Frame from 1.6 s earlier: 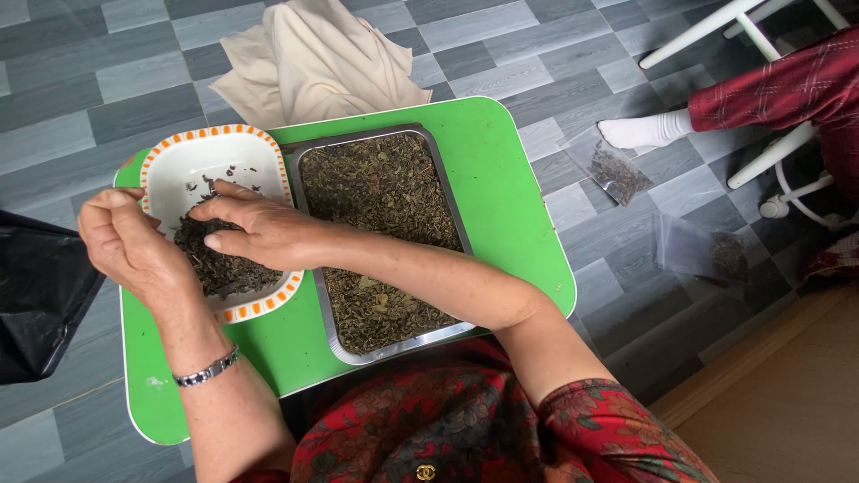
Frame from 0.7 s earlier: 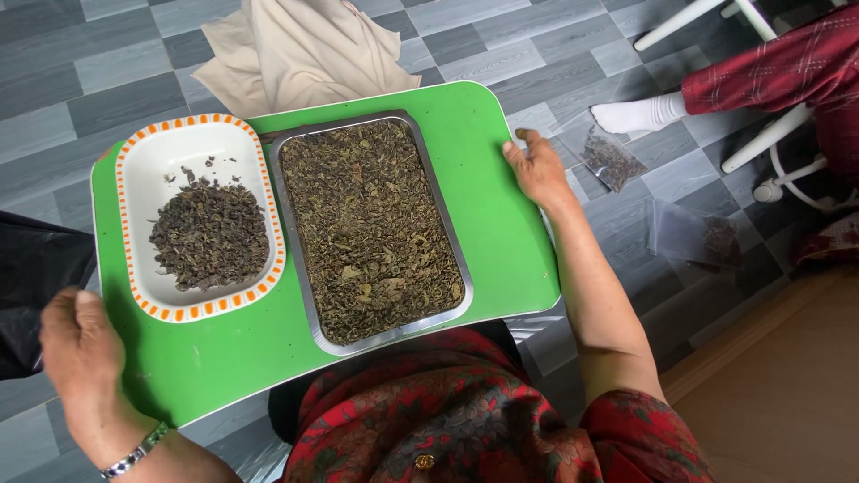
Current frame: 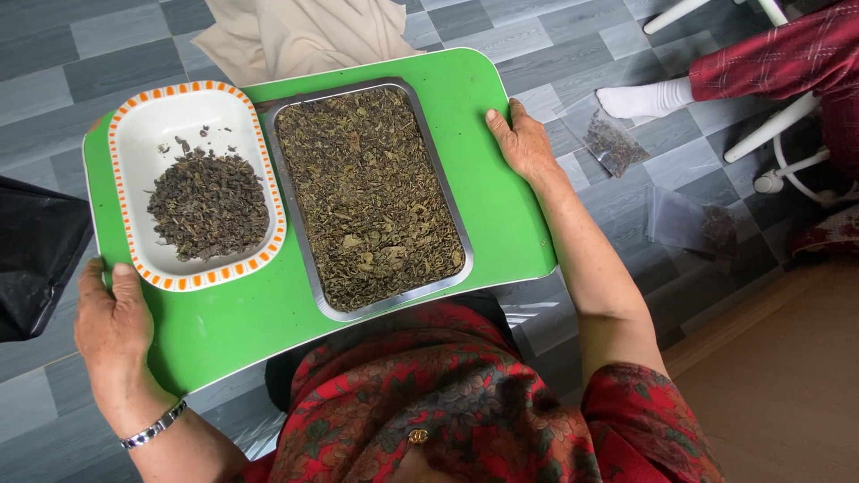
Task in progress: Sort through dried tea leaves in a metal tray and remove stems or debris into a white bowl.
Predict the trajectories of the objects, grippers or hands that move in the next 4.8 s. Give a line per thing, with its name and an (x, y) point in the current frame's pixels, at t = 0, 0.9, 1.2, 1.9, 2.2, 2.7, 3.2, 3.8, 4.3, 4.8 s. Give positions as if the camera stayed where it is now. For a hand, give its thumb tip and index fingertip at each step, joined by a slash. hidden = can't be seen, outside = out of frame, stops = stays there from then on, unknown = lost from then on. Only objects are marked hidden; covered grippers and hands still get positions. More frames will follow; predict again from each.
left hand: (119, 266)/(93, 261) (112, 228)/(67, 210) (326, 203)/(328, 204) (357, 188)/(356, 188) (347, 162)/(352, 170) (341, 160)/(344, 163) (338, 151)/(350, 137) (330, 159)/(341, 142) (342, 169)/(346, 163) (353, 184)/(349, 175)
right hand: (490, 111)/(514, 99) (474, 123)/(487, 97) (391, 166)/(391, 168) (382, 159)/(380, 161) (382, 153)/(379, 151) (370, 140)/(365, 134) (378, 130)/(371, 125) (387, 124)/(376, 120) (379, 179)/(381, 181) (384, 177)/(383, 181)

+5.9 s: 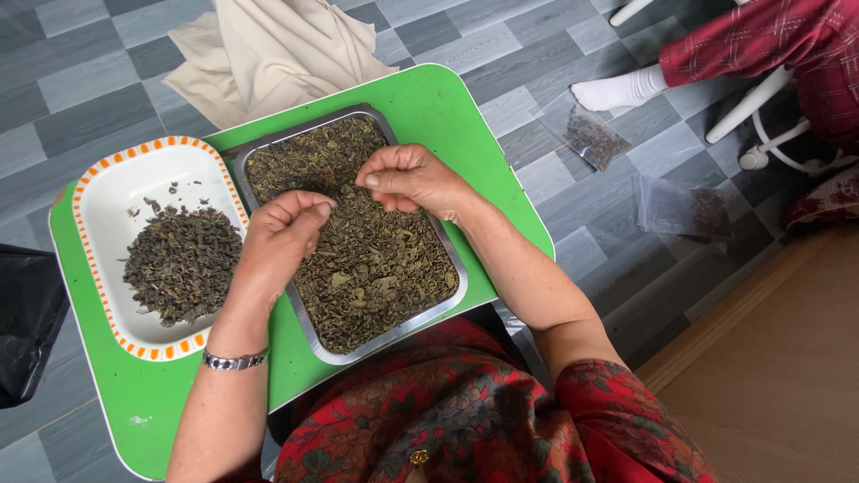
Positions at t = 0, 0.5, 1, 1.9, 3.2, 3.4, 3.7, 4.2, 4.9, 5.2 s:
left hand: (324, 209)/(335, 205) (279, 188)/(288, 191) (291, 199)/(305, 189) (325, 234)/(329, 231) (312, 219)/(326, 223) (301, 214)/(304, 214) (303, 217)/(306, 208) (291, 216)/(306, 195) (294, 212)/(308, 194) (305, 226)/(318, 213)
right hand: (369, 181)/(361, 182) (361, 208)/(353, 209) (356, 217)/(352, 222) (354, 216)/(363, 226) (362, 195)/(349, 202) (352, 215)/(343, 218) (342, 256)/(330, 260) (342, 274)/(332, 279) (336, 283)/(323, 286) (349, 233)/(338, 240)

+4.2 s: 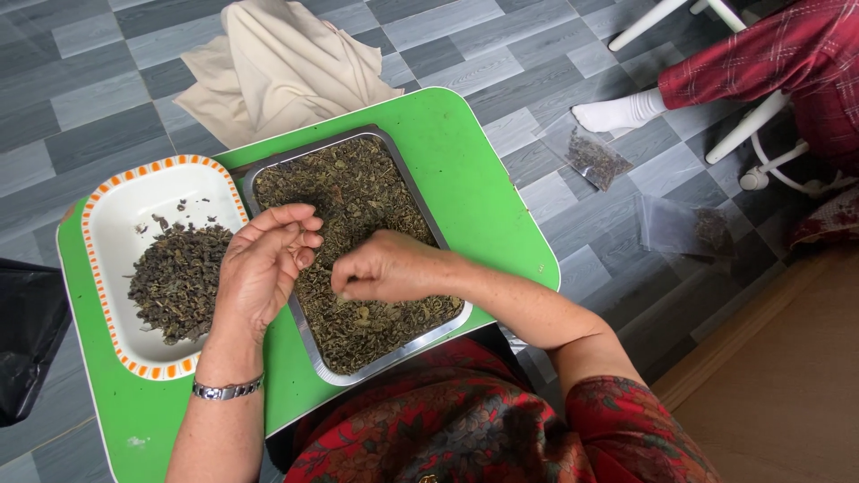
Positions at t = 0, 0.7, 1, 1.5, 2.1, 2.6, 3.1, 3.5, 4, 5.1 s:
left hand: (295, 231)/(310, 211) (299, 227)/(313, 209) (309, 241)/(322, 228) (330, 308)/(331, 301) (324, 301)/(328, 307) (328, 297)/(330, 294) (327, 280)/(333, 282) (326, 267)/(333, 271) (325, 259)/(334, 261) (309, 236)/(328, 240)
right hand: (344, 289)/(335, 294) (338, 298)/(325, 300) (353, 248)/(341, 254) (353, 219)/(355, 237) (356, 205)/(359, 227) (363, 199)/(363, 213) (369, 220)/(356, 225) (431, 282)/(427, 280) (438, 287)/(438, 284) (416, 245)/(408, 252)

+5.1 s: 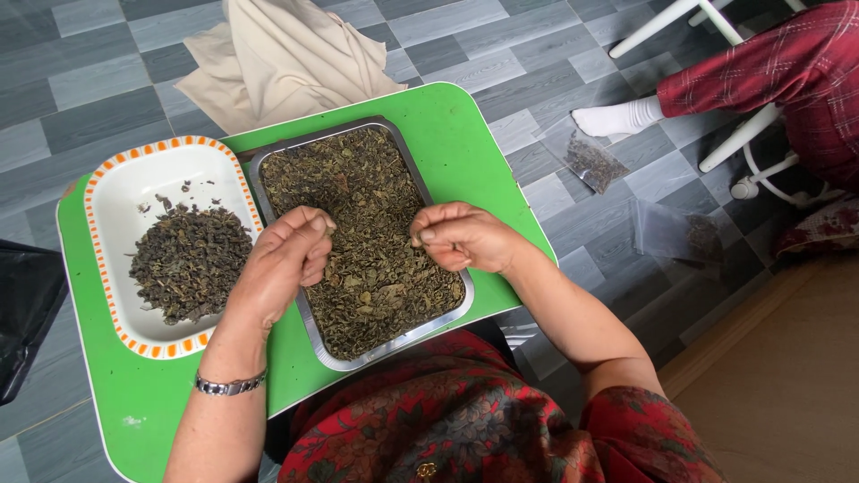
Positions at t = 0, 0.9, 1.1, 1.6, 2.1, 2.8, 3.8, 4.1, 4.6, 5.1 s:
small handful of dark tea bits: hidden (367, 201) (364, 198) hidden hidden hidden hidden hidden (386, 187) (384, 190)
left hand: (318, 224)/(336, 230) (290, 212)/(303, 211) (278, 207)/(304, 208) (251, 197)/(300, 190) (262, 203)/(312, 192) (242, 195)/(291, 182) (301, 209)/(309, 202) (302, 209)/(306, 204) (320, 241)/(318, 232) (316, 236)/(316, 231)
right hand: (423, 238)/(415, 244) (342, 167)/(340, 191) (330, 171)/(330, 198) (334, 196)/(335, 199) (323, 245)/(308, 240) (356, 233)/(351, 232) (349, 231)/(347, 240) (351, 211)/(347, 223) (369, 167)/(355, 172) (364, 169)/(352, 176)

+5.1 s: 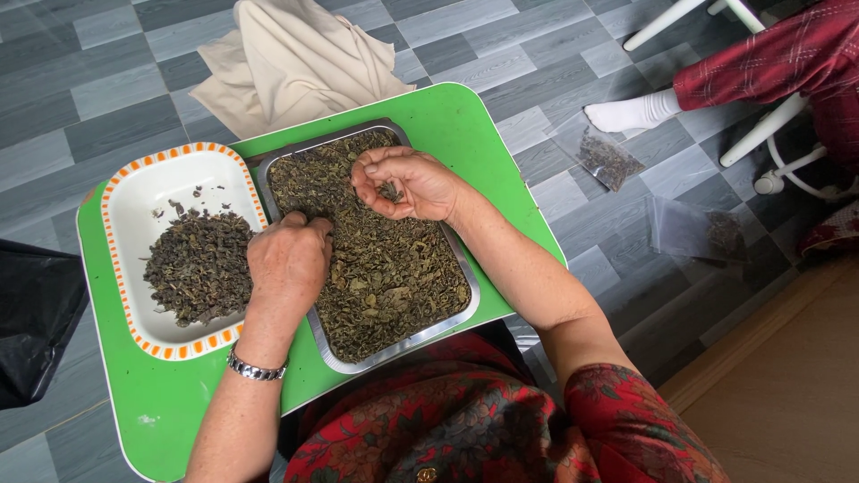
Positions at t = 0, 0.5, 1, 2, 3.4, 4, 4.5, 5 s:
left hand: (323, 238)/(324, 234) (314, 218)/(322, 218) (275, 205)/(284, 201) (288, 208)/(300, 198) (356, 249)/(362, 237) (364, 249)/(361, 250) (342, 236)/(350, 227) (343, 240)/(364, 234)
right hand: (369, 171)/(356, 179) (364, 168)/(351, 182) (342, 215)/(333, 228) (347, 254)/(328, 255) (372, 187)/(366, 190) (375, 190)/(366, 203) (384, 224)/(370, 236) (383, 227)/(372, 238)

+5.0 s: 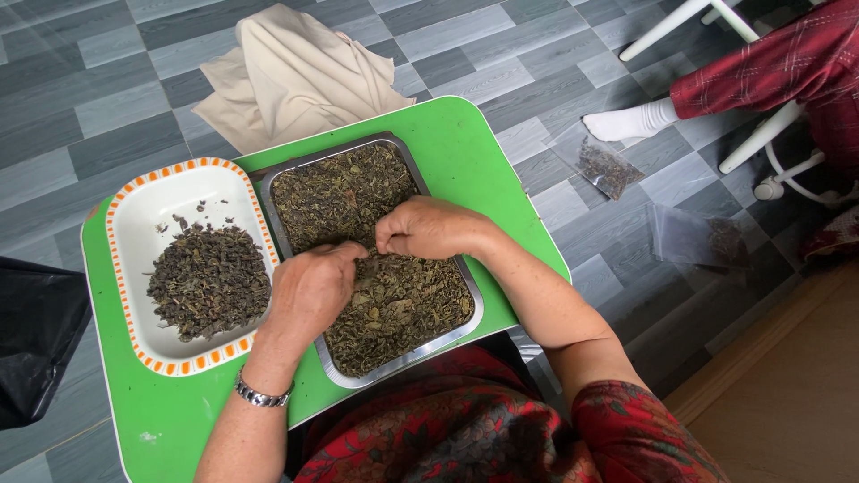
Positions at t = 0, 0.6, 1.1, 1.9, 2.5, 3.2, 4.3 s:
left hand: (346, 252)/(367, 247) (320, 236)/(332, 229) (321, 235)/(332, 230) (341, 275)/(345, 255) (341, 282)/(347, 277) (355, 281)/(354, 280) (343, 257)/(355, 259)
right hand: (385, 239)/(375, 250) (358, 293)/(348, 300) (365, 283)/(349, 282) (374, 282)/(361, 288) (379, 253)/(373, 255) (384, 247)/(379, 254) (375, 259)/(364, 264)

